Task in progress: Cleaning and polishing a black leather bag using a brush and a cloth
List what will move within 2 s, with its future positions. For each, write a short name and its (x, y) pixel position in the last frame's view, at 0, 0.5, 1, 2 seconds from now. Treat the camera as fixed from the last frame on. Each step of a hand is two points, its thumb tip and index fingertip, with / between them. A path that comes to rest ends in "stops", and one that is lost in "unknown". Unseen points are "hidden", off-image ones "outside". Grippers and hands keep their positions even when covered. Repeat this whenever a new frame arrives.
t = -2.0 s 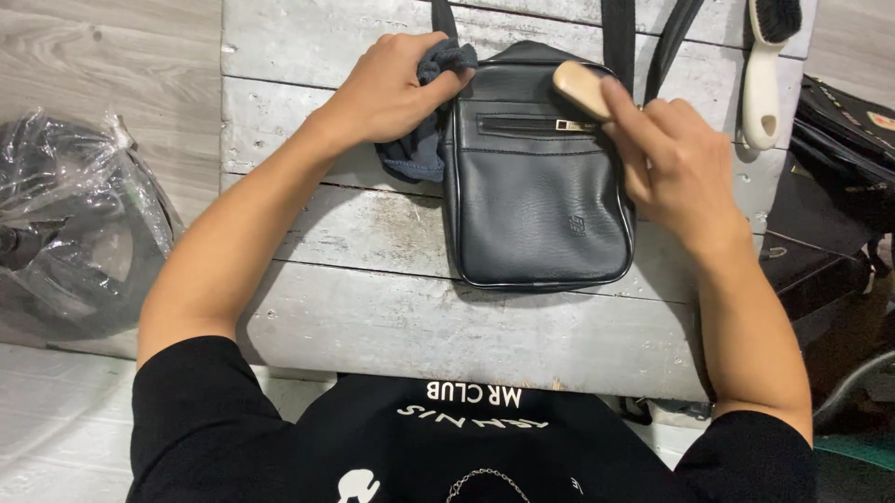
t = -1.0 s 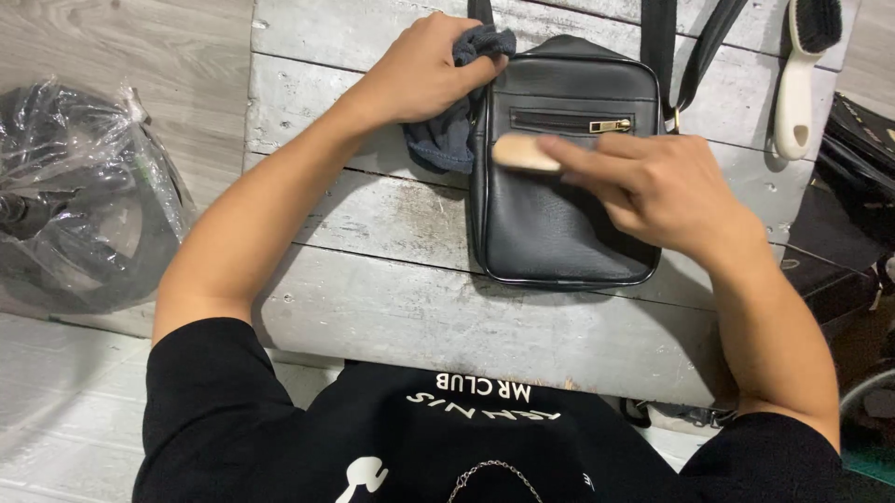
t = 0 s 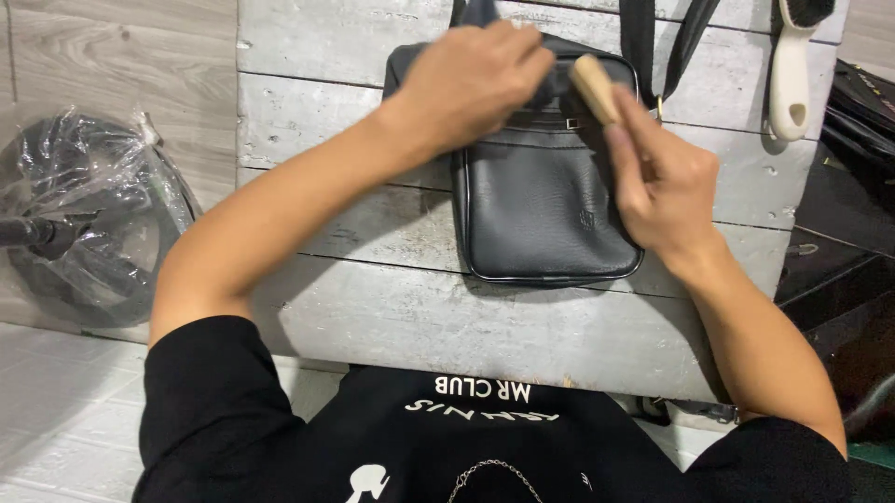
wooden brush: (598, 95) (633, 100) (639, 88) (631, 107)
dark blue-grey cloth: (454, 70) (479, 63) (459, 95) (444, 124)
left hand: (521, 69)/(526, 68) (591, 84)/(601, 69) (528, 118)/(522, 93) (517, 122)/(495, 84)
right hand: (623, 131)/(626, 91) (646, 145)/(655, 103) (650, 131)/(673, 86) (647, 144)/(674, 100)

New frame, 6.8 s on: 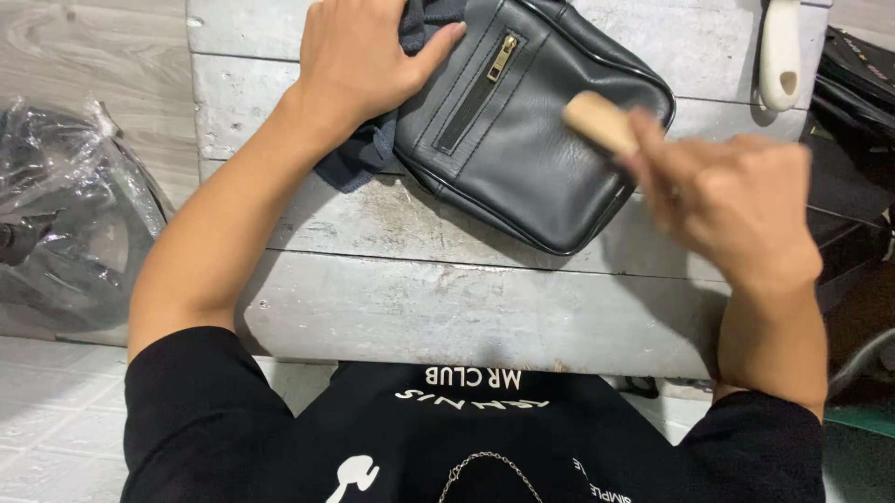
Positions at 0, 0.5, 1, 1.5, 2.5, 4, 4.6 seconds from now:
wooden brush: (606, 126) (569, 122) (576, 116) (596, 94) (540, 164) (610, 105) (601, 99)
right hand: (622, 157)/(638, 122) (583, 152)/(590, 118) (599, 134)/(611, 92) (603, 133)/(611, 101) (556, 201)/(562, 162) (625, 129)/(633, 109) (618, 112)/(624, 103)

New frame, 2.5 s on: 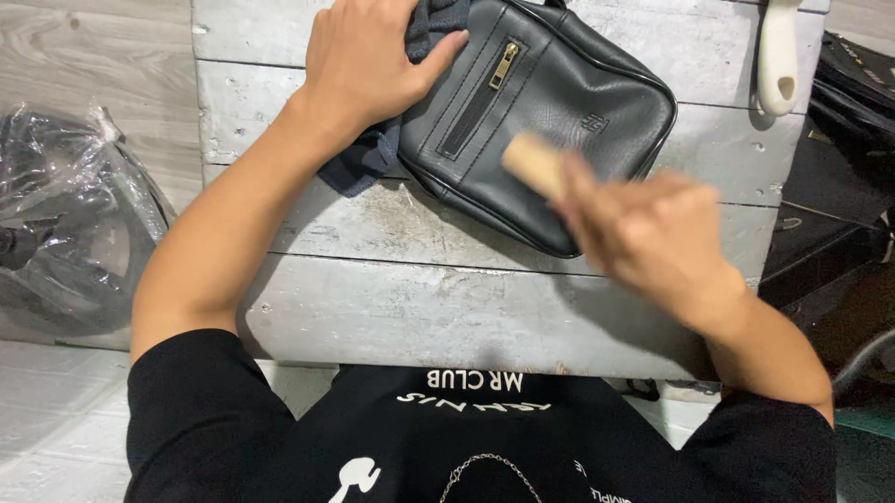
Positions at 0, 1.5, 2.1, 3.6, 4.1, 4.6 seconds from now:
wooden brush: (541, 168) (611, 110) (601, 105) (580, 78) (685, 44) (556, 160)
right hand: (558, 204)/(564, 167) (625, 134)/(633, 114) (618, 118)/(624, 108) (586, 96)/(602, 74) (702, 65)/(706, 66) (583, 175)/(590, 150)

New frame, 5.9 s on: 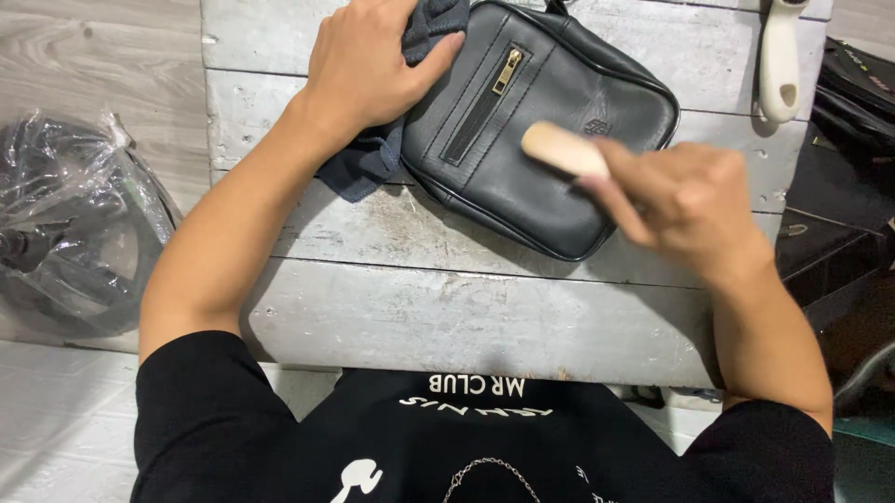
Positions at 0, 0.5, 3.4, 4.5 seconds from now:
wooden brush: (568, 152) (538, 190) (565, 99) (506, 178)
right hand: (592, 176)/(593, 148) (571, 208)/(562, 182) (580, 131)/(586, 103) (539, 193)/(534, 159)

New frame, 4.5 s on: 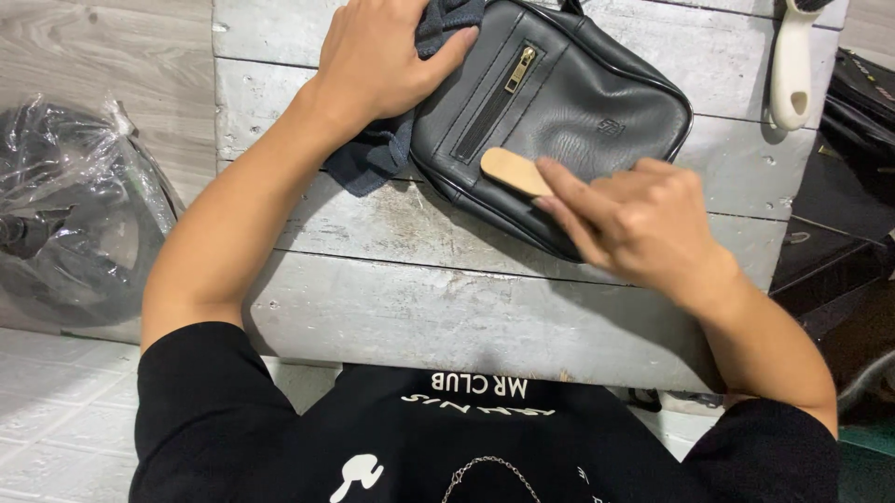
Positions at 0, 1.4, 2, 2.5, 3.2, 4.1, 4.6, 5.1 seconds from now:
wooden brush: (520, 175) (558, 105) (524, 148) (542, 110) (504, 170) (651, 35) (631, 43) (632, 42)
dark blue-grey cloth: hidden (400, 129) (399, 130) (399, 129) (398, 130) (530, 96) (532, 137) (539, 154)
right hand: (554, 191)/(550, 157) (577, 135)/(576, 102) (556, 162)/(551, 124) (560, 152)/(560, 109) (541, 185)/(534, 147) (664, 75)/(678, 37) (646, 74)/(651, 43) (648, 72)/(653, 40)

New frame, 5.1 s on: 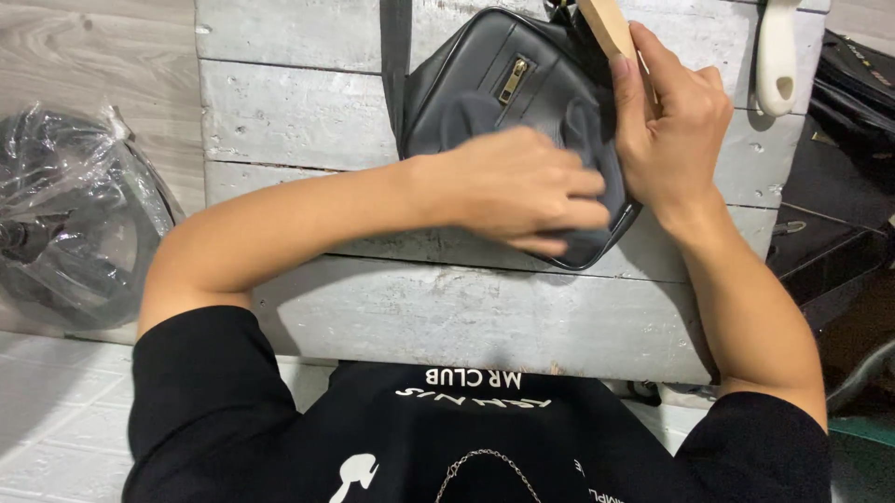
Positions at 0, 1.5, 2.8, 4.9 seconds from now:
wooden brush: (607, 31) (668, 30) (675, 43) (573, 54)
dark blue-grey cloth: (520, 147) (529, 77) (508, 130) (399, 91)
left hand: (566, 238)/(572, 203) (609, 116)/(598, 114) (528, 197)/(517, 186) (457, 29)/(456, 13)
right hand: (624, 60)/(628, 28) (686, 53)/(679, 15) (696, 52)/(664, 56) (606, 90)/(607, 44)

